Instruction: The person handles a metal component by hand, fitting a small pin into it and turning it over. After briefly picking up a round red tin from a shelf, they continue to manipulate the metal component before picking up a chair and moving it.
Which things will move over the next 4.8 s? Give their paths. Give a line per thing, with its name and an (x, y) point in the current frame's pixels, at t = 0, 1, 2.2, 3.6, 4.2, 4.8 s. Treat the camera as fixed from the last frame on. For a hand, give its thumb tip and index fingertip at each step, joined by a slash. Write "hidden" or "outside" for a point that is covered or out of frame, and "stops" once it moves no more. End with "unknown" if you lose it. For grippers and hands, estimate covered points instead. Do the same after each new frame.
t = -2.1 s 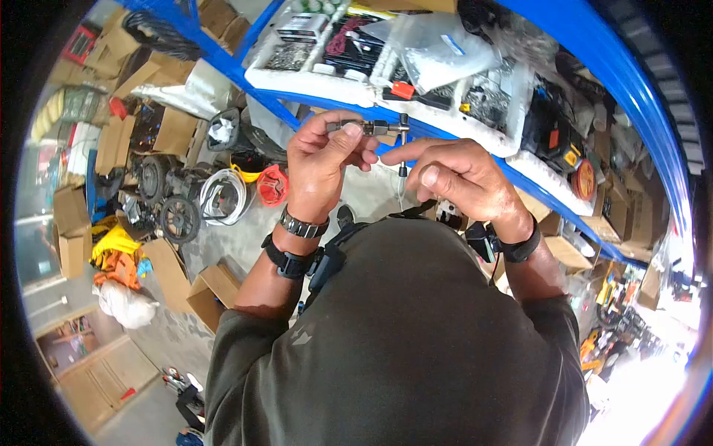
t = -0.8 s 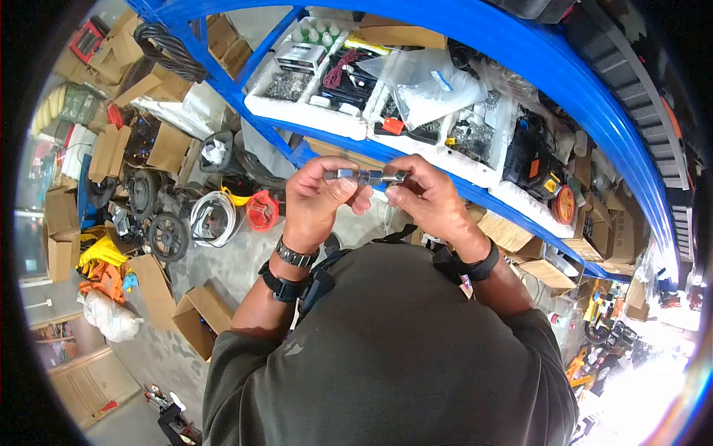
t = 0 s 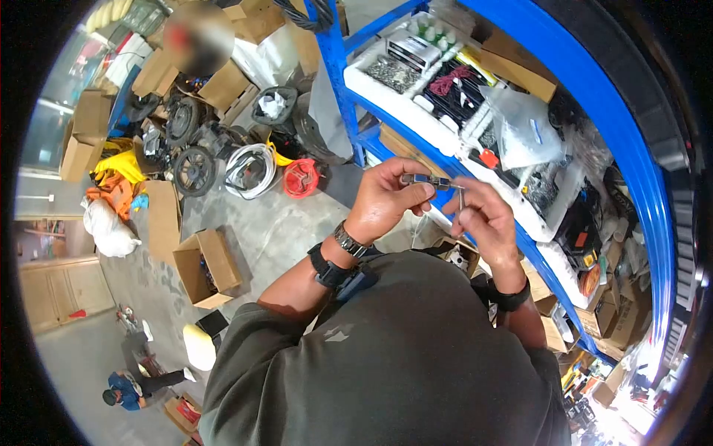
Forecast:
small metal tool with sliding T-handle: (435, 181) (427, 256) (500, 368) (497, 368) (502, 372) (502, 372)
left hand: (426, 187)/(426, 174) (413, 250)/(425, 240) (492, 366)/(499, 357) (486, 361)/(494, 352) stops
right hand: (459, 211)/(458, 178) (464, 248)/(463, 244) (494, 390)/(505, 373) (505, 390)/(525, 363) (512, 403)/(525, 371) (520, 405)/(536, 372)

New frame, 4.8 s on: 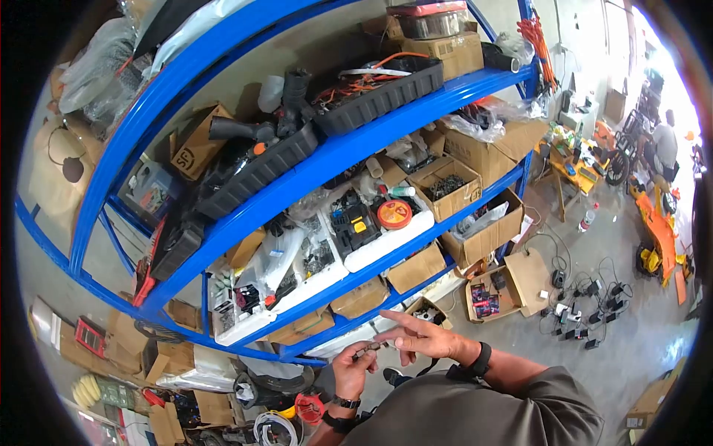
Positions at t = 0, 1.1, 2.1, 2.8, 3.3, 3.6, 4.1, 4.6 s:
small metal tool with sliding T-handle: (371, 348) (312, 298) (298, 288) (313, 298) (312, 303) (310, 300) (310, 304) (307, 292)
left hand: (372, 353)/(370, 343) (314, 304)/(316, 297) (304, 291)/(306, 286) (314, 304)/(320, 306) (315, 308)/(320, 308) (316, 305)/(318, 302) (323, 307)/(323, 307) (305, 295)/(307, 303)
right hand: (399, 340)/(386, 313) (319, 290)/(325, 272) (310, 293)/(310, 275) (315, 296)/(312, 291) (312, 295)/(317, 292) (310, 301)/(315, 300) (306, 308)/(308, 307) (320, 302)/(322, 296)

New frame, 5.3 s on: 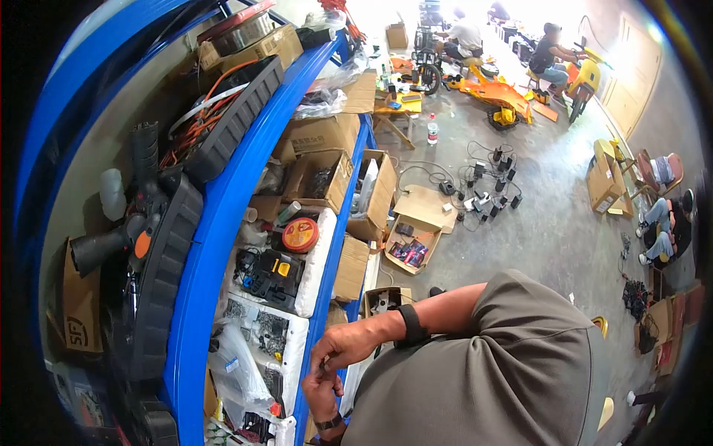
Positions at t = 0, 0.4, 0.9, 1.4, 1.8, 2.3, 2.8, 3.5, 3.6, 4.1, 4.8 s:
small metal tool with sliding T-handle: (322, 372) (304, 370) (336, 361) (423, 270) (443, 242) (452, 238) (432, 257) (447, 244) stops
left hand: (331, 368)/(335, 371) (300, 375)/(309, 368) (341, 358)/(347, 359) (420, 280)/(418, 278) (434, 249)/(437, 253) (448, 253)/(446, 255) (432, 262)/(428, 263) (444, 256)/(438, 260) (446, 256)/(438, 257) (454, 259)/(441, 258) (442, 269)/(430, 269)
right hand: (330, 372)/(317, 373) (335, 375)/(327, 375) (345, 355)/(336, 353) (429, 253)/(422, 258) (461, 222)/(448, 226) (450, 213)/(443, 222) (450, 248)/(444, 253) (467, 228)/(466, 241) (464, 231)/(462, 243) (451, 231)/(439, 240) (462, 207)/(437, 220)

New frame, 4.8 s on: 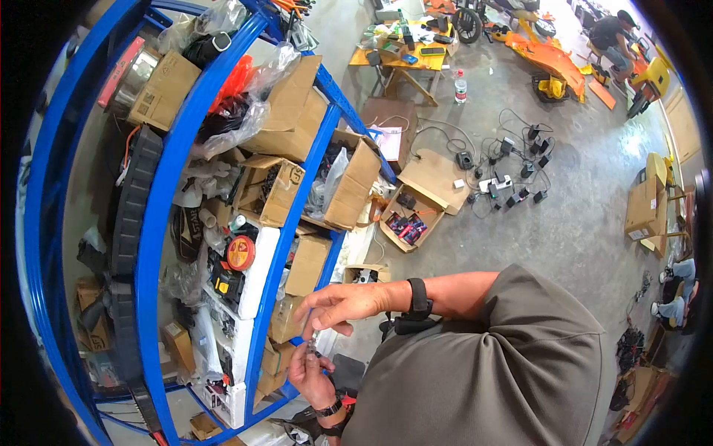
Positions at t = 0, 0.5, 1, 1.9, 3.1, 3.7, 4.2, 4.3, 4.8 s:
small metal tool with sliding T-handle: (311, 349) (326, 345) (327, 341) (315, 334) (291, 364) (266, 379) (266, 375) (271, 375) (283, 380)
left hand: (312, 355)/(309, 345) (324, 346)/(326, 340) (326, 349)/(324, 339) (313, 343)/(314, 334) (289, 368)/(290, 360) (264, 382)/(268, 377) (262, 379)/(267, 371) (267, 378)/(271, 371) (282, 383)/(289, 380)
right hand: (319, 329)/(299, 324) (334, 350)/(322, 350) (323, 324)/(318, 323) (326, 334)/(309, 319) (292, 359)/(284, 345) (274, 385)/(268, 369) (288, 379)/(279, 372) (289, 379)/(279, 372) (290, 383)/(285, 378)

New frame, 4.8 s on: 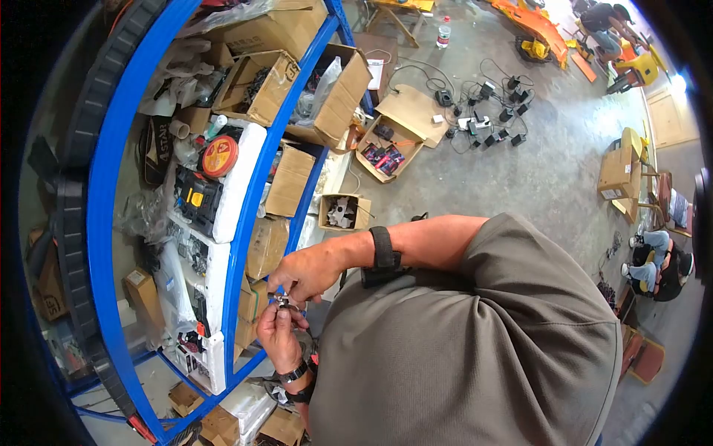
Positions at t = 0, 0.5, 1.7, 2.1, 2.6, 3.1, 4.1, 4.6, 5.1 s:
small metal tool with sliding T-handle: (283, 303) (283, 301) (271, 311) (268, 313) (269, 310) (273, 322) (281, 320) (283, 322) (285, 330)
left hand: (281, 309)/(288, 305) (288, 308)/(293, 306) (278, 317)/(267, 309) (278, 317)/(261, 308) (279, 323)/(265, 311) (279, 328)/(272, 315) (289, 327)/(275, 320) (288, 334)/(286, 321) (296, 335)/(281, 325)
right hand: (295, 303)/(285, 300) (292, 298)/(288, 297) (279, 299)/(273, 292) (276, 295)/(275, 295) (275, 295)/(267, 294) (280, 308)/(269, 304) (286, 308)/(276, 309) (296, 311)/(275, 311) (289, 320)/(291, 311)

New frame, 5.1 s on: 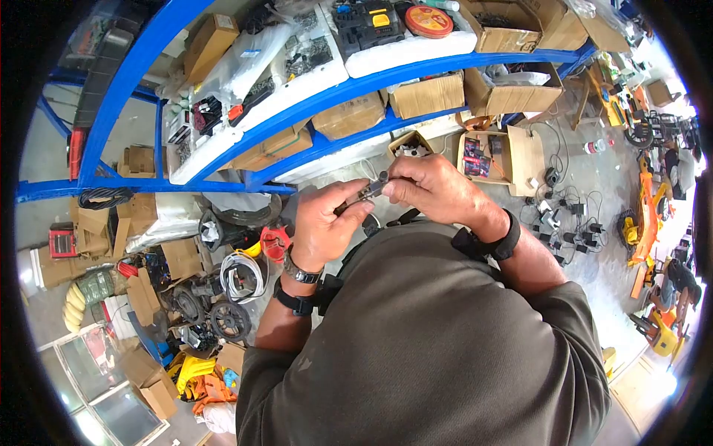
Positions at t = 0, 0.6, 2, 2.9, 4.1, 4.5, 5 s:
small metal tool with sliding T-handle: (367, 193) (367, 185) (340, 216) (333, 195) (350, 176) (362, 167) (362, 172)
left hand: (368, 207)/(366, 184) (360, 196)/(362, 181) (336, 225)/(339, 221) (320, 212)/(328, 206) (329, 180)/(336, 193) (340, 175)/(343, 185) (339, 181)/(345, 189)
right hand: (388, 189)/(393, 184) (391, 188)/(383, 177) (352, 216)/(342, 204) (346, 175)/(357, 189) (366, 170)/(362, 171) (376, 162)/(371, 161) (374, 175)/(368, 166)

